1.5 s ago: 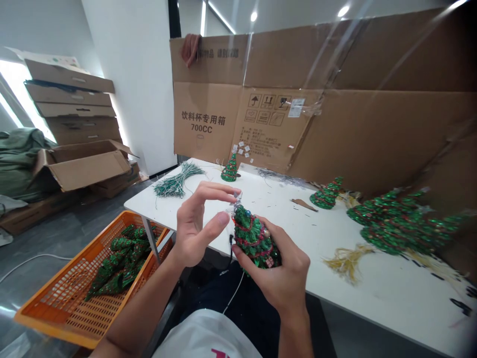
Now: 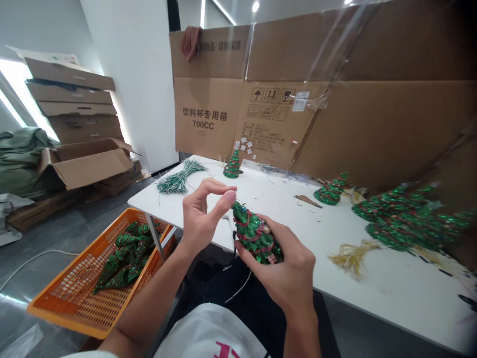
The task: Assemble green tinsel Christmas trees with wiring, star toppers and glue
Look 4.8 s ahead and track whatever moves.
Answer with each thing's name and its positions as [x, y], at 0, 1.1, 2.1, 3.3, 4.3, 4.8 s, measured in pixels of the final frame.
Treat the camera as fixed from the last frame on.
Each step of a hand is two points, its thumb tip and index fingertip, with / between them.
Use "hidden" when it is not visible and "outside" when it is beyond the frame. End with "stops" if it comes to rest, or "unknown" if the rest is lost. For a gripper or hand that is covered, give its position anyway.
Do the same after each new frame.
green tinsel Christmas tree with star: [256, 235] [249, 255] [258, 255] [262, 260] [257, 253] [265, 252]
left hand: [233, 193]/[235, 195] [265, 226]/[261, 180] [266, 236]/[264, 179] [257, 266]/[262, 181] [252, 259]/[260, 180] [260, 254]/[266, 183]
right hand: [244, 239]/[257, 217] [249, 241]/[242, 236] [261, 235]/[244, 233] [263, 237]/[241, 232] [261, 235]/[243, 234] [271, 233]/[254, 228]

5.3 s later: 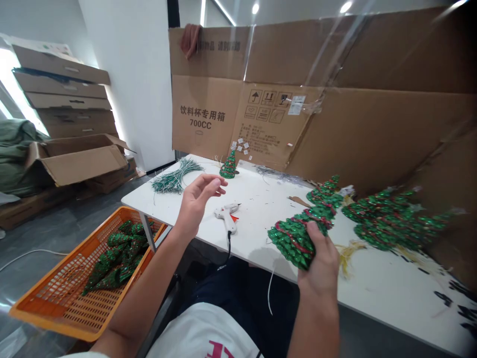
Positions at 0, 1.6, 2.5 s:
green tinsel Christmas tree with star: [304, 235] [302, 229] [286, 229]
left hand: [219, 180]/[224, 182] [209, 177]/[210, 187] [210, 178]/[211, 188]
right hand: [307, 220]/[304, 219] [288, 224]/[311, 219] [274, 224]/[289, 220]

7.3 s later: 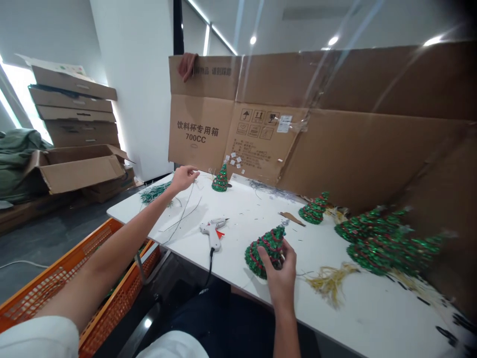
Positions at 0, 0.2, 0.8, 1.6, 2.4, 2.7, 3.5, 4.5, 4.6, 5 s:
green and white wire strand: [183, 211] [181, 195] [228, 263] [208, 248] [191, 227] [210, 214] [185, 205] [160, 226] stops
left hand: [201, 172]/[199, 172] [190, 151]/[190, 152] [238, 184]/[238, 185] [174, 186]/[177, 185] [144, 172]/[146, 173] [167, 179]/[172, 177] [222, 229]/[218, 231] [227, 238]/[227, 241] stops
right hand: [264, 247]/[280, 239] [301, 257]/[302, 246] [234, 228]/[227, 222] [217, 260]/[212, 262] [224, 264]/[220, 259] [236, 256]/[231, 246] [227, 248]/[227, 246] [230, 244]/[229, 243] [231, 244]/[229, 244] [232, 239]/[231, 244]

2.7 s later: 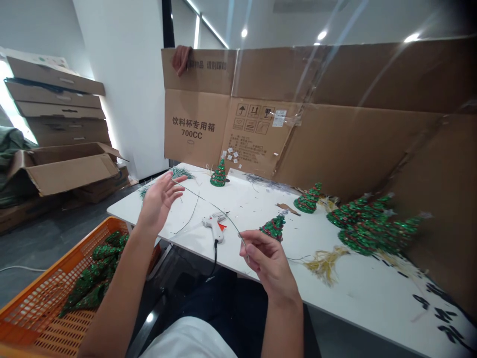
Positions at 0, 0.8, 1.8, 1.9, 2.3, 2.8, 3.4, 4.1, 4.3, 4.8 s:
green tinsel Christmas tree with star: [273, 229] [273, 229] [273, 229] [273, 229] [273, 229] [273, 229] [265, 241] [252, 245] [248, 246] [246, 247]
green and white wire strand: [216, 207] [192, 200] [168, 220] [168, 220] [167, 223] [170, 219] [170, 219] [175, 229] [176, 230] [182, 239]
left hand: [172, 175]/[175, 173] [230, 219]/[225, 223] [235, 228]/[234, 231] [235, 227]/[234, 231] [234, 227]/[232, 231] [231, 218]/[228, 223] [232, 218]/[229, 223] [235, 227]/[234, 228] stops
right hand: [244, 243]/[238, 235] [235, 238]/[234, 236] [237, 233]/[235, 234] [238, 233]/[235, 235] [238, 230]/[236, 234] [278, 224]/[294, 224] [262, 226]/[274, 228] [242, 233]/[256, 235] [238, 234]/[251, 236] [235, 235]/[247, 233]

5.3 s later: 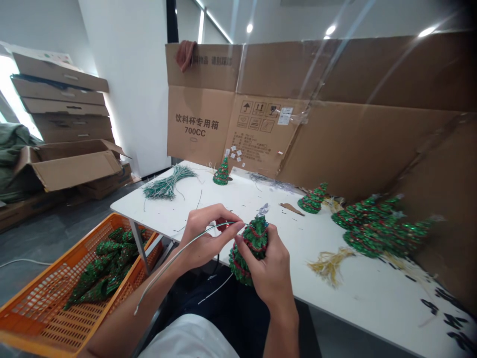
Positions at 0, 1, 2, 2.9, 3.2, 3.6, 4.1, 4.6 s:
green and white wire strand: [185, 248] [194, 267] [197, 272] [195, 269] [201, 270] [197, 280] [189, 271] [200, 273]
left hand: [242, 224]/[240, 226] [243, 228]/[242, 230] [242, 227]/[241, 230] [245, 228]/[243, 231] [243, 226]/[241, 228] [247, 232]/[245, 231] [243, 226]/[242, 229] [247, 231]/[242, 230]

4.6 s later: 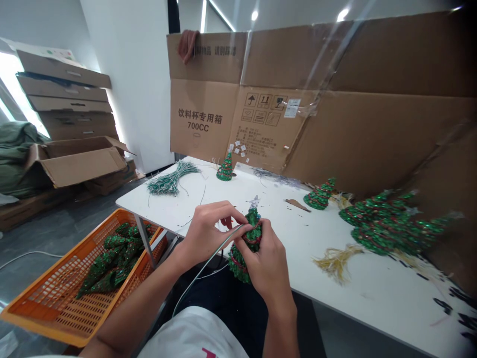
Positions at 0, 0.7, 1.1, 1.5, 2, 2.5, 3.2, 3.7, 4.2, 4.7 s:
green and white wire strand: [203, 267] [205, 279] [202, 264] [212, 274] [192, 256] [197, 262] [199, 254] [206, 247] [211, 236] [223, 210]
left hand: [252, 226]/[247, 226] [248, 228]/[252, 226] [245, 218]/[245, 218] [250, 228]/[249, 226] [249, 221]/[245, 225] [247, 222]/[245, 226] [250, 223]/[242, 225] [249, 222]/[240, 226] [247, 220]/[238, 225] [244, 217]/[239, 222]

